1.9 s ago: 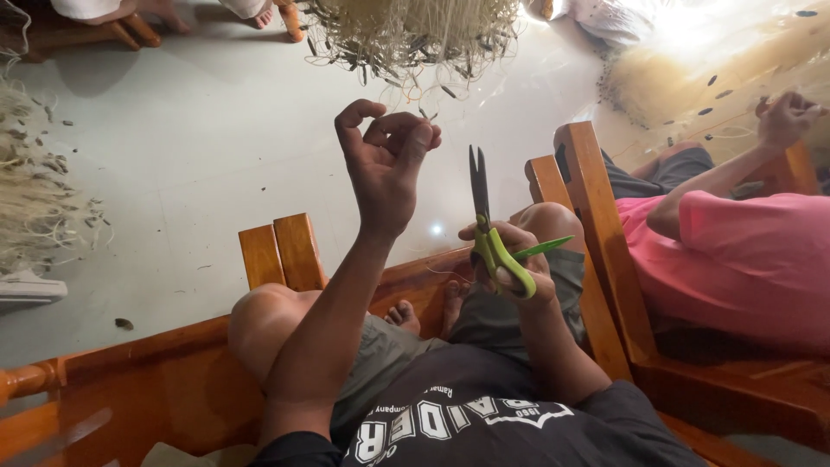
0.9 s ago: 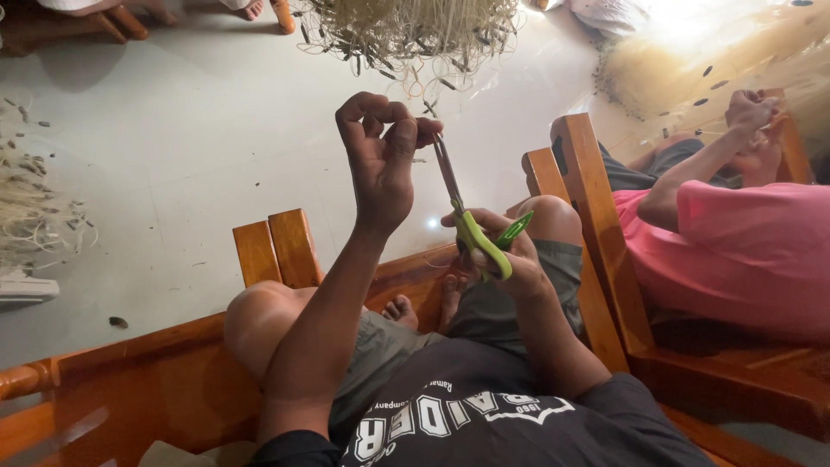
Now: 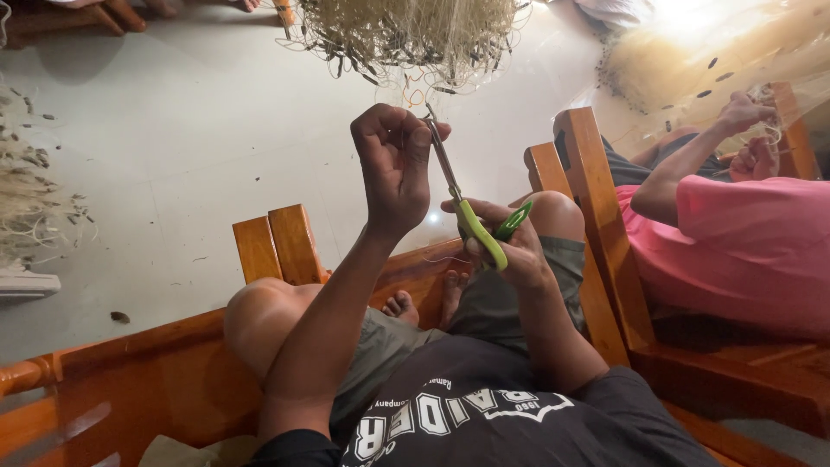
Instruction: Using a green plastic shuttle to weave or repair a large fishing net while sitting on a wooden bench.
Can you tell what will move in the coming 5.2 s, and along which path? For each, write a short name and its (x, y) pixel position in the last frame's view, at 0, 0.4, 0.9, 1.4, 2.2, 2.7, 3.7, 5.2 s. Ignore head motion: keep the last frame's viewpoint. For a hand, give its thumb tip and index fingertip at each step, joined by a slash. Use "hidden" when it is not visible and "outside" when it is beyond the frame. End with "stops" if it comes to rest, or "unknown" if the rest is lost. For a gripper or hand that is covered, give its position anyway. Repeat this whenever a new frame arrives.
green-handled scissors: (463, 208) (460, 207) (448, 197) (390, 178) (254, 244) (258, 281) (258, 271) (258, 271)
green plastic netting shuttle: (511, 224) (512, 227) (473, 204) (419, 199) (497, 195) (488, 258) (462, 203) (401, 52)
translucent fishing net with weights: (409, 32) (407, 31) (411, 29) (416, 17) (416, 17) (416, 17) outside outside
left hand: (419, 132)/(406, 116) (417, 133)/(404, 117) (340, 99)/(333, 79) (379, 171)/(354, 62) (286, 180)/(278, 149) (287, 205)/(276, 215) (288, 31)/(313, 53) (333, 82)/(349, 91)
right hand: (468, 245)/(447, 203) (463, 246)/(448, 202) (438, 224)/(435, 194) (401, 203)/(404, 158) (475, 199)/(478, 175) (455, 239)/(443, 225) (453, 206)/(447, 194) (408, 62)/(412, 14)

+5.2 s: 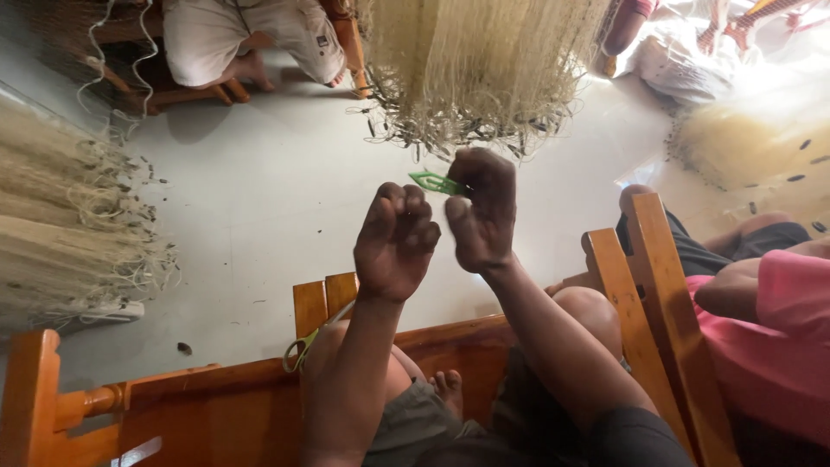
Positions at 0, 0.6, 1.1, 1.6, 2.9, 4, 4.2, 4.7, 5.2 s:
green plastic netting shuttle: (447, 185) (391, 422) (614, 191) (451, 211) (504, 223) (454, 308) (494, 303) (574, 321) (472, 183)
translucent fishing net with weights: (473, 71) (472, 82) (462, 78) (468, 79) (454, 95) (451, 106) (453, 102) (439, 96) (437, 90)
left hand: (384, 199)/(398, 207) (422, 200)/(381, 194) (379, 181)/(363, 178) (395, 197)/(379, 187) (357, 186)/(339, 184) (388, 197)/(378, 187) (369, 188)/(358, 181) (381, 198)/(350, 191) (377, 177)/(378, 191)
right hand: (453, 195)/(460, 154) (389, 388)/(373, 378) (635, 193)/(592, 173) (460, 217)/(445, 198) (500, 230)/(489, 219) (460, 305)/(452, 314) (486, 311)/(467, 317) (537, 351)/(514, 325) (459, 186)/(457, 164)

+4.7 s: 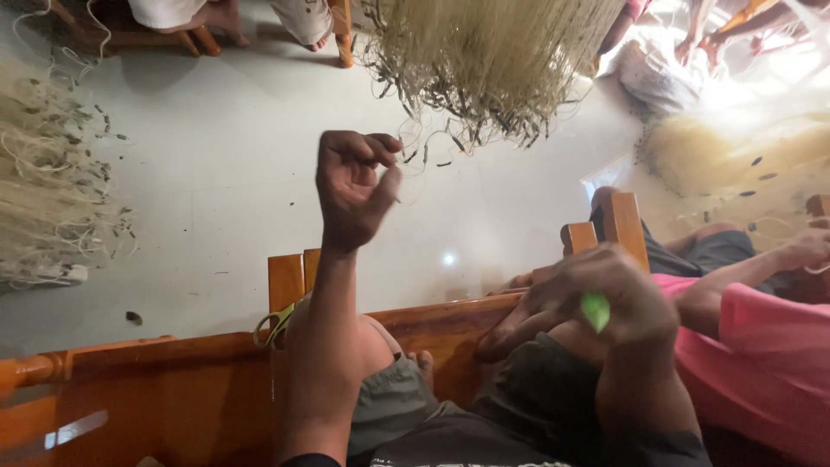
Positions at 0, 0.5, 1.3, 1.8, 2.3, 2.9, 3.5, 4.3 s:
green plastic netting shuttle: (594, 310) (501, 163) (486, 162) (470, 190) (492, 234) (444, 295) (450, 284) (544, 183)
translucent fishing net with weights: (477, 65) (478, 57) (482, 58) (496, 52) (492, 56) (488, 59) (470, 62) (486, 59)
left hand: (395, 170)/(365, 158) (395, 146)/(393, 162) (411, 150)/(409, 162) (439, 149)/(431, 158) (369, 106)/(345, 106) (399, 119)/(401, 108) (372, 139)/(338, 157) (389, 168)/(386, 151)
right hand: (556, 337)/(529, 310) (487, 164)/(487, 140) (496, 153)/(533, 112) (455, 172)/(455, 154) (492, 236)/(478, 223) (454, 284)/(431, 278) (455, 277)/(433, 267) (547, 194)/(545, 142)

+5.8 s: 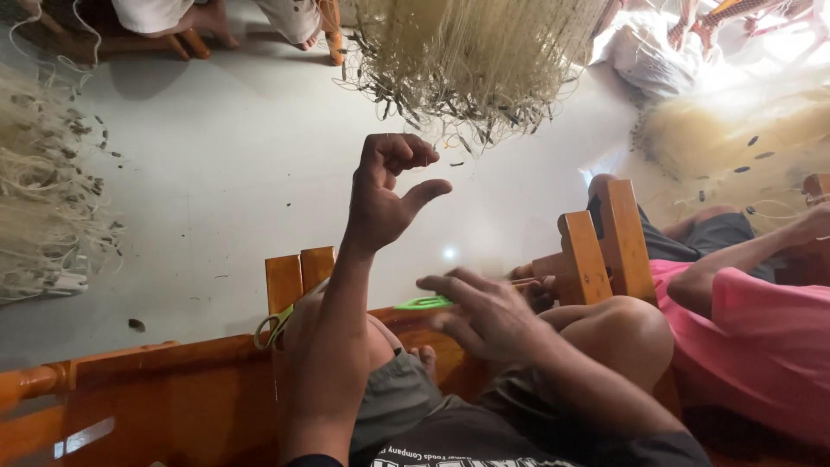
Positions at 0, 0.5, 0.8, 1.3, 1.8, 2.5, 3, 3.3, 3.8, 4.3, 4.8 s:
green plastic netting shuttle: (434, 302) (487, 132) (457, 191) (436, 229) (482, 194) (433, 270) (426, 301) (444, 302) (478, 302) (496, 183) (493, 174)
translucent fishing net with weights: (460, 62) (458, 64) (458, 68) (478, 66) (480, 65) (474, 73) (466, 76) (463, 80) (470, 81) (474, 71) (480, 65)
left hand: (448, 184)/(410, 158) (411, 160)/(416, 163) (420, 164)/(428, 165) (433, 172)/(437, 165) (416, 164)/(421, 153) (435, 172)/(428, 159) (443, 175)/(427, 164) (448, 177)/(427, 161) (462, 186)/(441, 168) (416, 151)/(427, 163) (426, 161)/(435, 170)
right hand: (428, 324)/(419, 283) (491, 122)/(507, 119) (464, 187)/(476, 172) (437, 227)/(430, 226) (465, 216)/(467, 201) (431, 273)/(416, 224) (427, 296)/(412, 279) (437, 296)/(422, 285) (459, 280)/(447, 271) (512, 184)/(507, 157) (489, 178)/(502, 161)

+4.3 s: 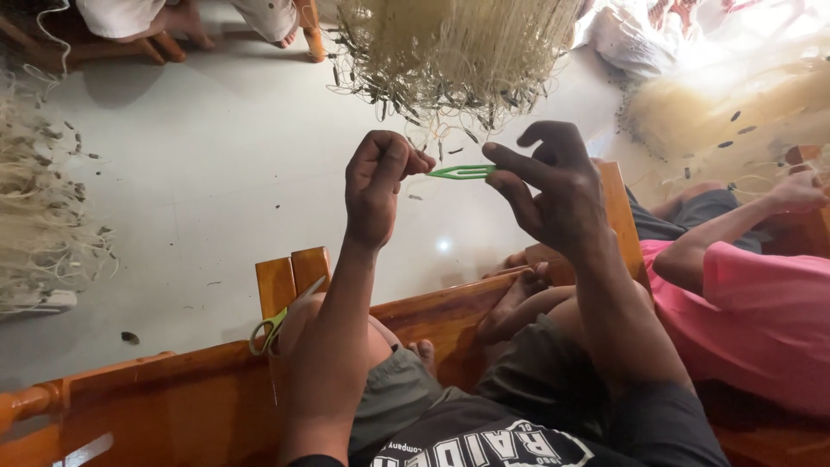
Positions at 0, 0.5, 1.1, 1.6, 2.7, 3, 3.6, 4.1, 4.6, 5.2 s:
green plastic netting shuttle: (480, 171) (477, 163) (690, 280) (447, 265) (423, 288) (435, 296) (481, 139) (389, 245) (493, 301) (445, 171)
translucent fishing net with weights: (451, 58) (457, 52) (451, 49) (443, 52) (449, 52) (458, 53) (465, 39) (452, 36) (446, 50) (450, 44)
left hand: (399, 144)/(410, 156) (409, 153)/(418, 162) (426, 138)/(428, 142) (390, 128)/(395, 139) (365, 163)/(366, 155) (401, 170)/(384, 156) (446, 191)/(410, 158) (425, 188)/(404, 159) (356, 181)/(371, 137) (393, 193)/(402, 155)
right hand: (497, 171)/(490, 145) (473, 167)/(486, 149) (589, 298)/(571, 255) (443, 272)/(434, 258) (427, 281)/(412, 274) (434, 289)/(420, 274) (506, 127)/(508, 116) (386, 239)/(409, 200) (519, 308)/(486, 274) (439, 174)/(437, 155)

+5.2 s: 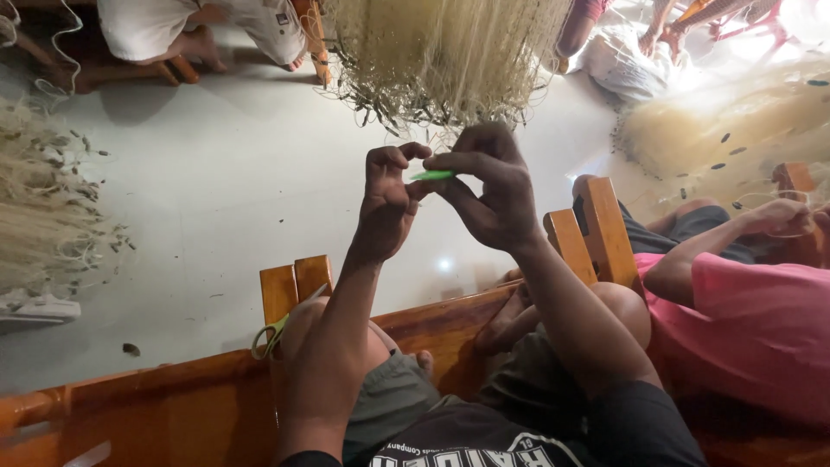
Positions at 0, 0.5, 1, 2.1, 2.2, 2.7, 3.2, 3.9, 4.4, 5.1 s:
green plastic netting shuttle: (438, 175) (438, 245) (422, 297) (442, 344) (466, 348) (459, 315) (481, 170) (637, 195) (454, 277) (438, 269)
translucent fishing net with weights: (444, 62) (447, 63) (460, 71) (445, 83) (446, 83) (442, 79) (441, 68) (446, 65) (443, 74) (440, 79)
left hand: (391, 197)/(400, 163) (418, 177)/(396, 156) (413, 174)/(402, 162) (424, 183)/(425, 174) (423, 181)/(424, 174) (443, 182)/(431, 166) (403, 162)/(419, 176) (420, 138)/(434, 149) (421, 151)/(454, 170) (378, 165)/(382, 167)
right hand: (433, 178)/(431, 160) (434, 247)/(418, 232) (438, 295)/(419, 283) (432, 329)/(410, 321) (444, 330)/(425, 318) (464, 331)/(431, 284) (473, 166)/(478, 158) (544, 223)/(540, 193) (445, 282)/(438, 275) (427, 272)/(420, 261)

